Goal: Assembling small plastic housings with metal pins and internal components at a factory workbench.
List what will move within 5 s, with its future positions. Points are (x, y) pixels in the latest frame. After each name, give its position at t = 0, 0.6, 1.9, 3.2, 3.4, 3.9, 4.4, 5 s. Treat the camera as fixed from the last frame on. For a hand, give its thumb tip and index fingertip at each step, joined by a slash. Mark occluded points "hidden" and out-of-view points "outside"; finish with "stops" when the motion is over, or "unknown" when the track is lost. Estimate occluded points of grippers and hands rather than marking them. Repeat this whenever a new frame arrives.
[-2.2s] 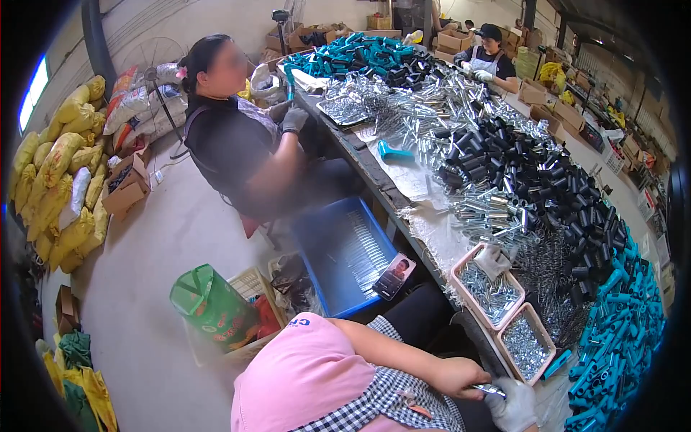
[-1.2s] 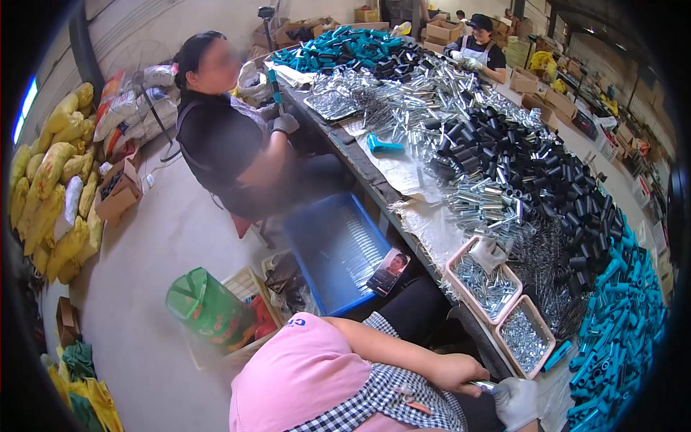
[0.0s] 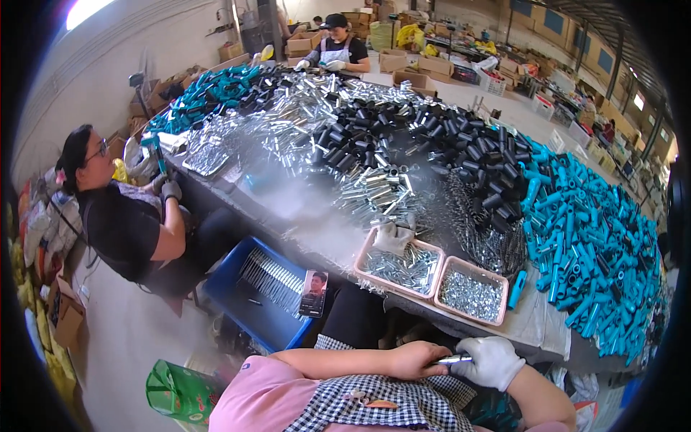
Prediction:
metal tube assembly with teal housing: (453, 360) (461, 357) (438, 372) (422, 371) hidden hidden hidden (421, 350)
left hand: (444, 373)/(449, 358) (453, 370)/(453, 359) (429, 333)/(425, 328) (428, 351)/(420, 360) (417, 338)/(421, 350) (410, 351)/(409, 350) (419, 361)/(408, 358) (405, 325)/(413, 329)
right hand: (452, 364)/(463, 357) (460, 365)/(469, 354) (443, 357)/(436, 354) (424, 358)/(422, 356) (411, 340)/(412, 341) (392, 330)/(392, 330) (413, 338)/(412, 337) (455, 387)/(453, 370)

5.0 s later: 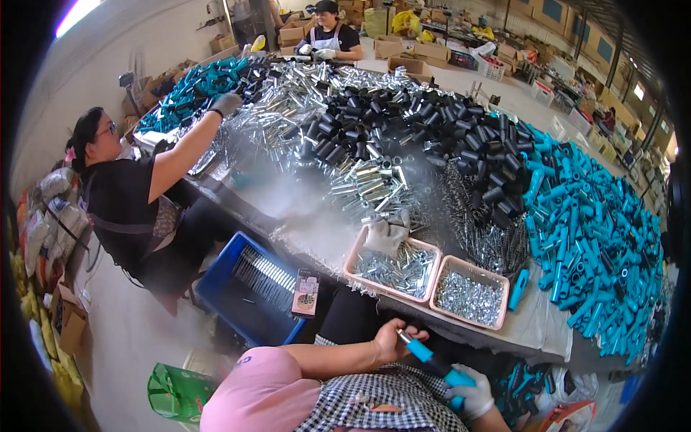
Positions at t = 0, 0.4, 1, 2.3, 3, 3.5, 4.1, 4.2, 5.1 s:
metal tube assembly with teal housing: (419, 350) (495, 376) (533, 419) hidden hidden hidden hidden hidden hidden
teal and black handle: (459, 382) (537, 411) outside hidden hidden hidden hidden hidden hidden
shiny metal tube: hidden hidden hidden hidden hidden hidden (436, 305) (426, 300) (539, 312)
left hand: (403, 323)/(411, 327) (443, 321)/(459, 307) (447, 262)/(444, 247) (454, 278)/(453, 264) (387, 202)/(381, 193) (445, 231)/(445, 215) (442, 314)/(446, 301) (426, 281)/(436, 285) (498, 264)/(485, 239)
right hand: (453, 388)/(453, 370) (523, 428)/(536, 400) outside (488, 362)/(496, 357) (441, 328)/(443, 326) (446, 300)/(428, 301) (473, 325)/(464, 326) (451, 339)/(446, 333) (534, 317)/(524, 318)

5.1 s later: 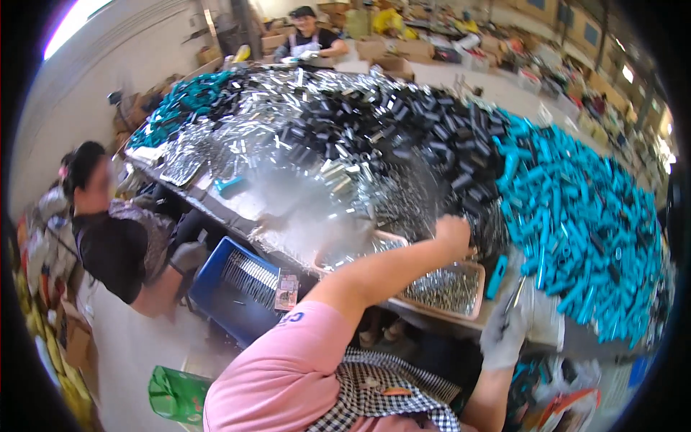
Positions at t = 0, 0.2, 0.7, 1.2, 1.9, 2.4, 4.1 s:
shiny metal tube: (514, 299) (484, 305) (465, 305) (413, 306) (407, 337) (412, 341) (378, 332)
left hand: (471, 252)/(456, 228) (455, 240)/(448, 228) (385, 253)/(392, 239) (383, 309)/(394, 295) (389, 346)/(395, 332) (285, 295)/(280, 295) (292, 294)/(290, 293)
right hand: (509, 304)/(498, 307) (493, 311)/(481, 309) (460, 310)/(460, 298) (417, 317)/(421, 305) (402, 348)/(404, 323) (415, 355)/(416, 342) (379, 345)/(384, 334)

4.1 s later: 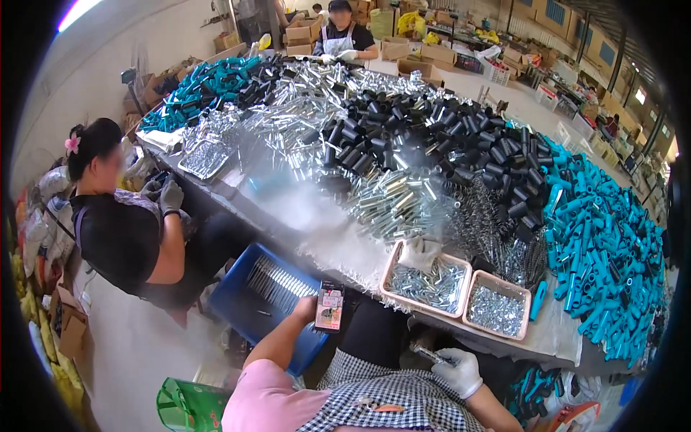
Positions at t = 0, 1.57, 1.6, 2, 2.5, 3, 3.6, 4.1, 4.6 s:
shiny metal tube: (432, 355) (443, 354) (443, 354) (465, 360) (471, 359) (465, 356) (451, 353) (452, 353) (457, 351)
thin metal rod: hidden (416, 327) (415, 326) (419, 330) (437, 332) (438, 336) hidden hidden hidden
left hand: (323, 306)/(319, 304) (424, 334)/(422, 325) (424, 333)/(422, 323) (397, 311)/(396, 311) (434, 321)/(432, 326) (428, 321)/(435, 328) stops
right hand: (433, 369)/(437, 357) (449, 362)/(439, 362) (449, 362)/(440, 360) (466, 373)/(471, 363) (473, 371)/(483, 361) (466, 369)/(477, 359) (453, 367)/(466, 355) (457, 368)/(465, 354) (463, 364)/(472, 349)

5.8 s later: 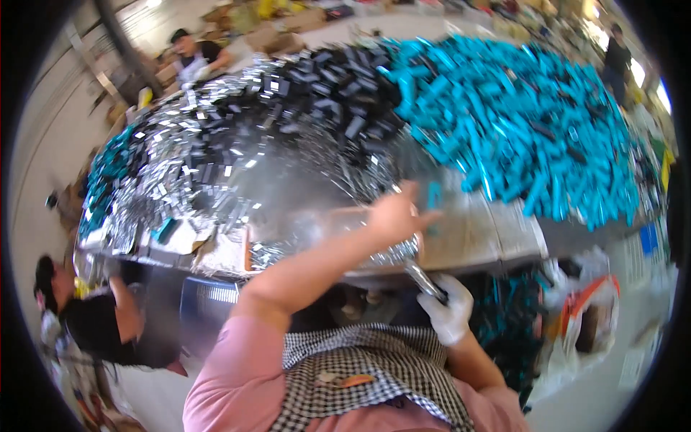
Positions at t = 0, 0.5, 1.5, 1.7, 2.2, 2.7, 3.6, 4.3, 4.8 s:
teal plastic housing: (433, 205) (418, 198) (329, 323) (334, 304) (360, 298) (348, 285) (351, 321) (376, 330) (396, 312)
shiny metal tube: (425, 282) (442, 278) hidden hidden hidden hidden hidden hidden hidden
left hand: (436, 218)/(411, 189) (424, 192)/(417, 162) (322, 337)/(324, 314) (317, 300)/(320, 284) (319, 242)/(324, 234) (332, 271)/(329, 269) (341, 328)/(338, 314) (364, 341)/(359, 314) (379, 323)/(399, 284)
right hand: (421, 299)/(430, 286) (443, 292)/(443, 290) (330, 338)/(335, 321) (337, 319)/(342, 304) (369, 315)/(376, 305) (345, 297)/(359, 277) (349, 336)/(351, 314) (375, 344)/(377, 320) (406, 333)/(405, 308)

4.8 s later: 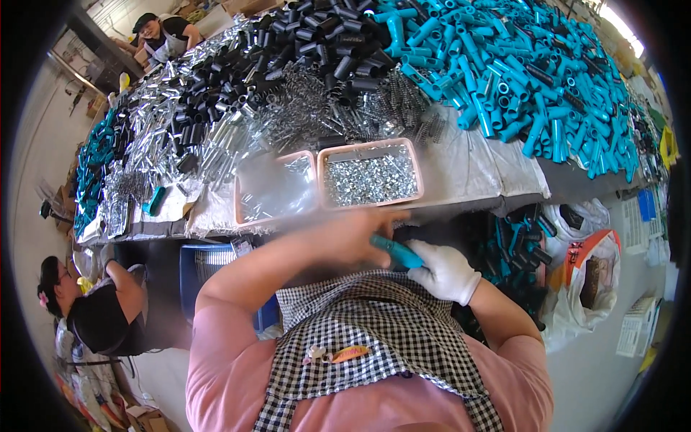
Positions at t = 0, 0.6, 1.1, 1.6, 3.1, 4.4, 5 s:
teal plastic housing: (397, 253) (381, 234) (385, 225) (385, 255) (375, 246) (348, 271) (373, 202)
shiny metal tube: hidden hidden hidden hidden (406, 272) hidden (401, 252)
left hand: (381, 265)/(397, 222) (361, 181)/(352, 179) (370, 229)/(370, 215) (355, 263)/(368, 241) (357, 249)/(359, 240) (333, 286)/(331, 268) (251, 117)/(249, 104)
right hand: (410, 275)/(406, 247) (404, 259)/(404, 230) (394, 241)/(394, 212) (399, 271)/(392, 255) (393, 236)/(371, 241) (368, 288)/(354, 250) (393, 224)/(376, 208)

